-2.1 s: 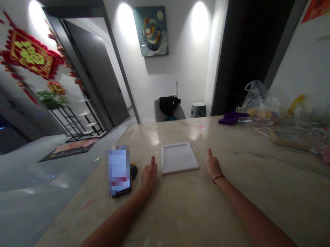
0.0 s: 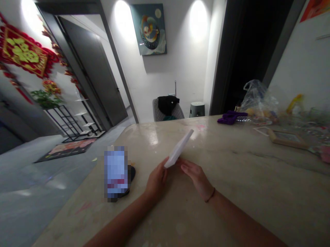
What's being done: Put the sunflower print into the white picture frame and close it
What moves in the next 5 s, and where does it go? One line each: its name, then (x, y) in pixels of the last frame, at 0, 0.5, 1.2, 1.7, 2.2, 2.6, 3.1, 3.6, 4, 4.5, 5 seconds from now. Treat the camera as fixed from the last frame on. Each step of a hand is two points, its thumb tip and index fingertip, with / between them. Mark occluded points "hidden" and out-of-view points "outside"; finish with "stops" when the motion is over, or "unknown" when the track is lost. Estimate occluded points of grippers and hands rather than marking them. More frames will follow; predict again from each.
white picture frame: (179, 148) (174, 151) (183, 158) (187, 167) (185, 168) (187, 168) (184, 168) stops
brown backing board with stand: hidden (175, 154) (183, 158) (187, 166) (185, 166) (187, 167) (183, 167) (182, 167) (181, 167) (182, 167) (183, 166)
left hand: (167, 171)/(170, 160) (167, 169)/(166, 169) (161, 161)/(165, 159) (171, 168)/(170, 169) (171, 169)/(171, 171) (170, 172)/(169, 166) (166, 168)/(168, 166) (167, 166)/(165, 159) (167, 167)/(164, 160) (167, 168)/(165, 162) (167, 170)/(169, 164)
right hand: (182, 166)/(177, 159) (183, 165)/(187, 159) (201, 154)/(199, 150) (201, 155)/(199, 147) (190, 165)/(186, 160) (190, 168)/(187, 162) (187, 170)/(183, 163) (186, 170)/(182, 163) (186, 169)/(182, 163) (187, 168)/(183, 162) (188, 167)/(184, 161)

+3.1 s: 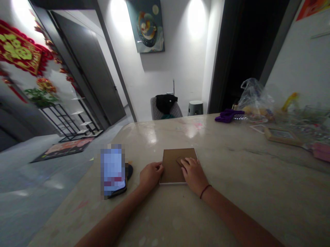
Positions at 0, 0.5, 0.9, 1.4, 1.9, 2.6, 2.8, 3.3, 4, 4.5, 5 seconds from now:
white picture frame: (180, 165) (179, 166) (179, 166) (179, 166) (179, 166) (182, 166) (186, 166) (193, 164) (200, 162) (205, 160) (207, 160)
brown backing board with stand: (179, 165) (178, 165) (177, 165) (179, 165) (180, 164) (180, 165) (180, 165) (178, 165) (177, 165) (174, 163) (172, 162)
left hand: (162, 166)/(165, 164) (164, 164)/(161, 157) (164, 165)/(161, 158) (163, 166)/(162, 160) (163, 168)/(166, 162) (165, 164)/(163, 164) (164, 164)/(163, 165) (163, 163)/(161, 165) (163, 163)/(161, 165) (159, 162)/(158, 163) (156, 161)/(156, 161)
right hand: (183, 167)/(180, 161) (183, 167)/(179, 161) (182, 167)/(178, 161) (184, 166)/(179, 160) (184, 165)/(181, 159) (199, 157)/(197, 159) (202, 156)/(200, 159) (207, 156)/(205, 160) (214, 155)/(212, 155) (219, 154)/(217, 153) (199, 153)/(201, 159)

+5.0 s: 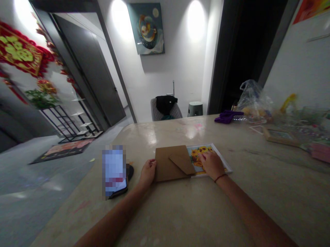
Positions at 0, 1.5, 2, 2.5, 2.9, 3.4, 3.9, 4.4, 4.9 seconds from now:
white picture frame: (207, 160) (207, 160) (182, 155) (178, 163) (175, 162) (171, 166) stops
brown backing board with stand: (173, 163) (187, 159) (197, 157) (207, 154) (214, 152) (215, 154) (207, 158) stops
sunflower print: (204, 158) (204, 158) (178, 155) (178, 162) (175, 161) (173, 163) stops
left hand: (157, 161)/(157, 161) (164, 165)/(165, 161) (171, 172)/(174, 162) (175, 177)/(177, 178) (176, 179)/(179, 178) (177, 179)/(180, 180) (175, 182)/(178, 181) (166, 187)/(171, 180) (162, 180)/(160, 169)

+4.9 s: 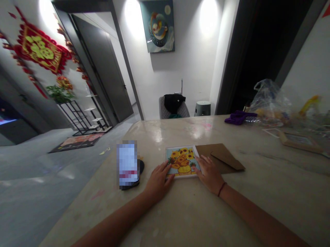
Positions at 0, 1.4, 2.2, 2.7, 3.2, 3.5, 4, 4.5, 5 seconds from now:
sunflower print: (182, 161) (185, 160) (183, 150) (175, 148) (181, 150) (181, 149) (178, 149) (181, 156) (187, 152)
left hand: (173, 176)/(172, 165) (173, 176)/(173, 166) (169, 164)/(169, 164) (168, 163)/(167, 169) (172, 167)/(173, 170) (164, 162)/(171, 163) (168, 163)/(168, 167) (165, 162)/(166, 166) (165, 164)/(162, 157)
right hand: (195, 168)/(193, 158) (200, 154)/(199, 153) (197, 154)/(197, 156) (193, 164)/(190, 156) (192, 164)/(189, 164) (198, 159)/(195, 160) (192, 160)/(194, 162) (199, 156)/(198, 156) (202, 157)/(201, 156)

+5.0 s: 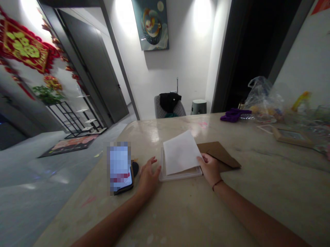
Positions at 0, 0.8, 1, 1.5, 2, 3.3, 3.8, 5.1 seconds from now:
white picture frame: (179, 165) (179, 165) (179, 165) (179, 165) (179, 165) (188, 167) (187, 165) (185, 161)
brown backing board with stand: (215, 156) (215, 156) (215, 156) (214, 157) (215, 147) (187, 165) (187, 163) (185, 160)
sunflower print: (181, 152) (178, 161) (179, 162) (179, 162) (179, 162) hidden hidden hidden
left hand: (159, 166)/(156, 159) (162, 170)/(164, 164) (161, 170)/(164, 164) (161, 169)/(162, 163) (170, 175)/(163, 162) (180, 186)/(174, 172) (178, 181)/(173, 169) (174, 180)/(179, 173)
right hand: (197, 156)/(196, 155) (193, 164)/(190, 158) (191, 165)/(189, 157) (210, 155)/(212, 148) (216, 147)/(214, 143) (187, 165)/(184, 160) (186, 162)/(184, 158) (188, 161)/(187, 156)

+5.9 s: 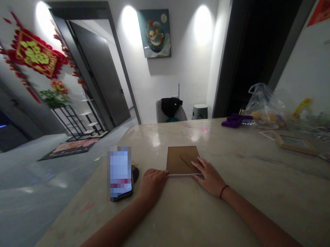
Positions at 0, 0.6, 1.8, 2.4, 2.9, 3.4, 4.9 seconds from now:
white picture frame: (185, 161) (184, 159) (188, 168) (190, 168) (190, 164) (195, 163) (185, 160)
brown backing board with stand: (185, 159) (184, 158) (188, 167) (190, 167) (190, 162) hidden hidden
sunflower print: hidden hidden hidden hidden hidden (194, 162) (185, 160)
left hand: (167, 177)/(169, 174) (157, 171)/(157, 156) (177, 193)/(181, 193) (179, 194)/(177, 183) (176, 188)/(172, 167) (177, 192)/(181, 172) (152, 161)/(152, 181)
right hand: (194, 175)/(192, 162) (213, 168)/(209, 150) (198, 170)/(197, 160) (200, 169)/(196, 163) (202, 166)/(198, 159) (193, 169)/(188, 166) (221, 152)/(223, 174)

